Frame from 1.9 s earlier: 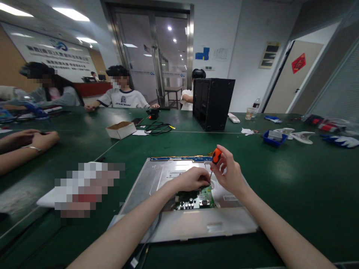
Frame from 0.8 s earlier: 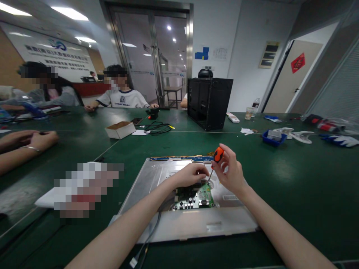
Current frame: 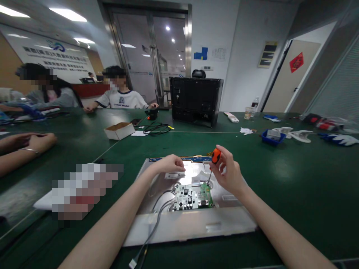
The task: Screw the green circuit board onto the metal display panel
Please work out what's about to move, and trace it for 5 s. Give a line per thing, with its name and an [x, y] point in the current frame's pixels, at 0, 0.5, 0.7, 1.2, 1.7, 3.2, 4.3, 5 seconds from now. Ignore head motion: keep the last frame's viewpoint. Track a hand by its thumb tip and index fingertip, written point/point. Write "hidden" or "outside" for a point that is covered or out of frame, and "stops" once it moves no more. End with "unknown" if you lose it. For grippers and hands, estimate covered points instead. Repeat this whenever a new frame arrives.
orange and black screwdriver: [214, 161] [215, 161] [219, 157] [235, 168] [241, 171] [230, 177] [225, 180] [223, 181]
left hand: [186, 172]/[182, 172] [185, 173]/[182, 172] [195, 172]/[194, 173] [209, 203]/[213, 206] [210, 206]/[214, 206] [211, 204]/[211, 208] [208, 207]/[211, 209] [208, 207]/[212, 208]
right hand: [212, 163]/[216, 146] [212, 163]/[216, 145] [215, 160]/[221, 142] [232, 170]/[243, 148] [236, 173]/[249, 153] [225, 179]/[233, 159] [222, 183]/[227, 163] [220, 185]/[224, 167]

